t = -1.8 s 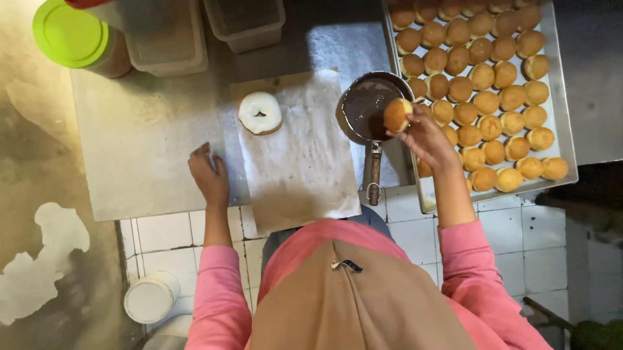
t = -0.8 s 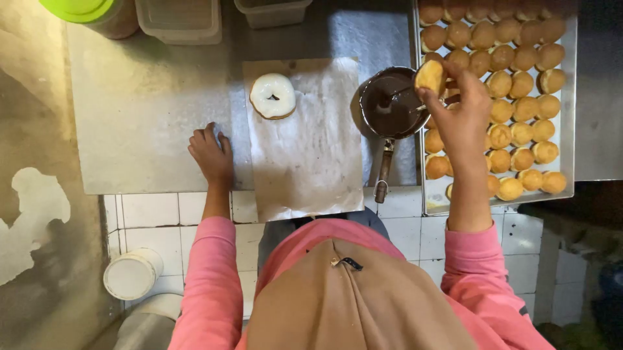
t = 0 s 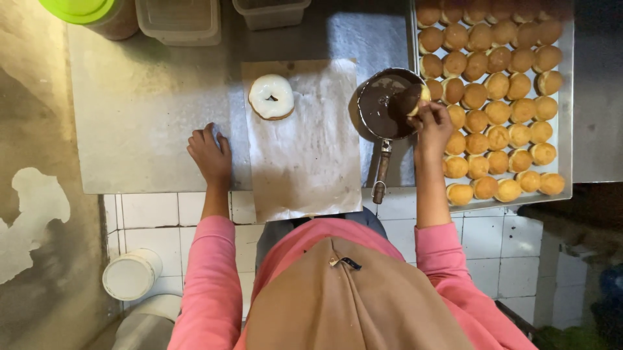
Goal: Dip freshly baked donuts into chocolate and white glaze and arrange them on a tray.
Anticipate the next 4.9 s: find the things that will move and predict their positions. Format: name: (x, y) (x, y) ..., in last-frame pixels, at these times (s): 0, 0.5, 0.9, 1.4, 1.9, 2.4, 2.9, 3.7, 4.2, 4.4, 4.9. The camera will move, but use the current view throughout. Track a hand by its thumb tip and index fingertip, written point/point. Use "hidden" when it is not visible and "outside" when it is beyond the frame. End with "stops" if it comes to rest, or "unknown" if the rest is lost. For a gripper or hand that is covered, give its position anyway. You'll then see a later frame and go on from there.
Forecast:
small round donut: (417, 99) (376, 99) (311, 93) (308, 95) (303, 92) stops
small round donut: (432, 118) (432, 118) (432, 118) (432, 118) (432, 118) (428, 115) (472, 111) (388, 97) (389, 96) (351, 118) (319, 114)
left hand: (222, 135)/(214, 124) (221, 136)/(213, 125) (255, 151)/(239, 128) (255, 149)/(240, 129) (248, 142)/(231, 125) (239, 136)/(220, 124) (235, 134)/(218, 124) (244, 113)/(239, 109) (276, 119)/(250, 106) (279, 119)/(244, 103) (280, 119)/(237, 103)
right hand: (425, 103)/(426, 104) (384, 111)/(386, 94) (325, 97)/(328, 89) (329, 99)/(324, 87) (334, 125)/(340, 100) (428, 121)/(436, 105) (472, 106)/(476, 95) (378, 104)/(388, 81) (393, 100)/(392, 90) (362, 111)/(358, 106) (331, 105)/(327, 106)

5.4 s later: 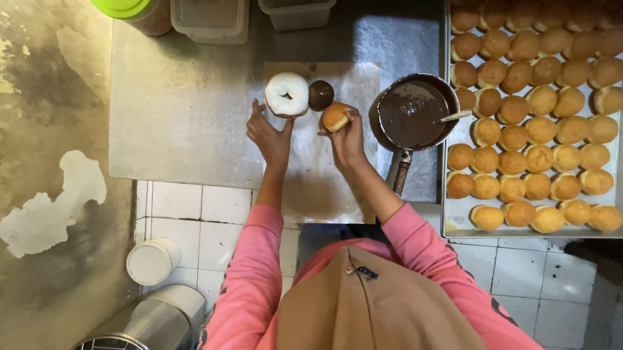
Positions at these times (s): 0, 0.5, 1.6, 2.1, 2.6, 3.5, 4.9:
small round donut: (336, 117) (414, 106) (436, 100) (425, 117) (432, 116) (424, 95) (338, 96)
left hand: (295, 119)/(255, 99) (293, 123)/(252, 97) (320, 108)/(306, 76) (327, 114)/(321, 55) (322, 109)/(325, 51) (270, 160)/(232, 129) (309, 158)/(287, 124)
right hand: (349, 111)/(347, 109) (413, 111)/(420, 90) (419, 110)/(445, 87) (414, 122)/(436, 108) (415, 124)/(440, 111) (432, 109)/(430, 107) (348, 127)/(351, 118)

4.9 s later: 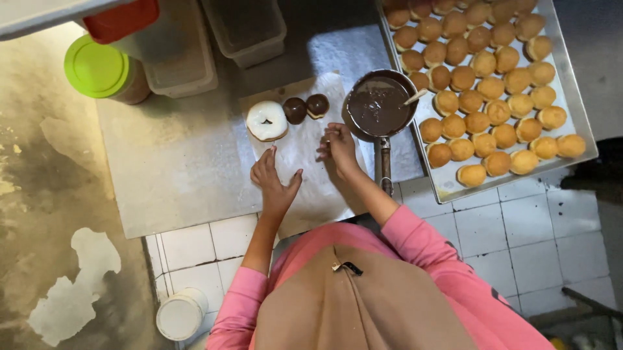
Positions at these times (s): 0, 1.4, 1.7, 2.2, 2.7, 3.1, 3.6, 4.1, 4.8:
small round donut: (430, 129) (363, 186) (370, 168) (377, 97) (385, 86) (384, 98) (396, 89) (349, 115) (316, 117)
left hand: (302, 170)/(275, 147) (361, 196)/(331, 121) (310, 158)/(269, 114) (305, 181)/(300, 160) (310, 184)/(298, 160) (294, 192)/(282, 169) (289, 194)/(279, 172) stops
right hand: (328, 134)/(328, 125) (361, 179)/(351, 181) (382, 155)/(360, 155) (373, 107)/(383, 83) (383, 92)/(400, 74) (386, 98)/(400, 88) (413, 91)/(414, 90) (364, 124)/(365, 118) (339, 122)/(334, 116)

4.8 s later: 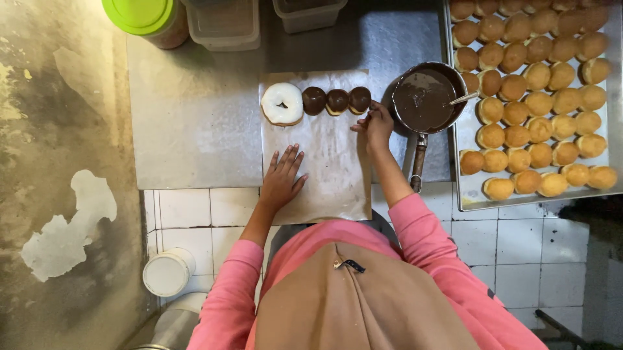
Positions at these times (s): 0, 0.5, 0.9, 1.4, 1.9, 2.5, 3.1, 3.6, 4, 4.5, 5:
small round donut: (471, 162) (471, 162) (471, 162) (473, 162) (471, 106) (424, 93) (451, 91) (451, 91) (326, 126) (319, 124) (322, 122)
left hand: (308, 175)/(304, 152) (307, 176)/(303, 152) (307, 176)/(303, 151) (313, 171)/(308, 146) (305, 171)/(301, 148) (252, 184)/(244, 167) (232, 159)/(225, 145) (235, 156)/(228, 145) stops
right hand: (375, 110)/(370, 103) (371, 110)/(365, 101) (416, 148)/(410, 132) (467, 170)/(481, 157) (491, 104)/(470, 95) (414, 103)/(437, 84) (457, 89)/(462, 94) (458, 103)/(458, 101) (340, 135)/(343, 127) (336, 131)/(336, 129) (342, 134)/(340, 129)

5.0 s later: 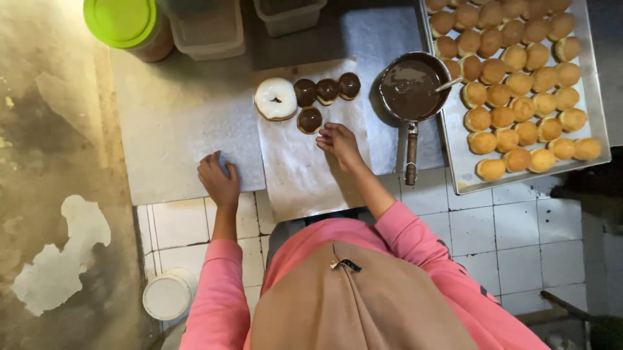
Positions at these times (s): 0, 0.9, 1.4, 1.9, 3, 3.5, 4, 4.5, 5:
small round donut: (477, 119) (487, 111) (507, 110) (412, 77) (437, 72) (341, 112) (330, 114) (329, 114) (328, 109)
small round donut: (482, 143) (466, 136) (471, 160) stops
left hand: (228, 164)/(219, 153) (222, 159)/(214, 152) (220, 160)/(214, 152) (219, 160)/(213, 152) (219, 160)/(212, 152) (218, 159)/(212, 152) (221, 159)/(210, 150) (308, 137)/(291, 133) (303, 129)/(285, 125)
right hand: (330, 131)/(327, 126) (470, 112)/(486, 107) (524, 104)/(508, 96) (408, 85)/(422, 72) (440, 80)/(443, 75) (353, 121)/(357, 107) (344, 122)/(344, 113) (345, 128)/(345, 115) (340, 127)/(344, 112)

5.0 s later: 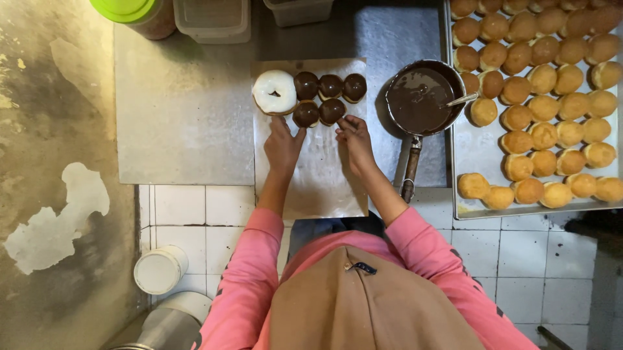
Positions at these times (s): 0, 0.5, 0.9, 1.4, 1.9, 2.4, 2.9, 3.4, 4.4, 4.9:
small round donut: (483, 111) (483, 111) (483, 111) (483, 111) (482, 111) (474, 85) (435, 84) (455, 89) (368, 116) (359, 112)
left hand: (304, 129)/(284, 123) (303, 129)/(283, 122) (302, 130)/(285, 125) (304, 127)/(284, 124) (295, 143)/(281, 133) (232, 153)/(218, 139) (232, 154)/(221, 141) stops
right hand: (342, 132)/(349, 117) (350, 125)/(355, 110) (351, 118)/(355, 100) (351, 130)/(354, 115) (482, 114)/(498, 99) (469, 92)/(484, 76) (425, 90)/(445, 77) (465, 86)/(464, 88) (366, 129)/(378, 127) (356, 123)/(367, 123)

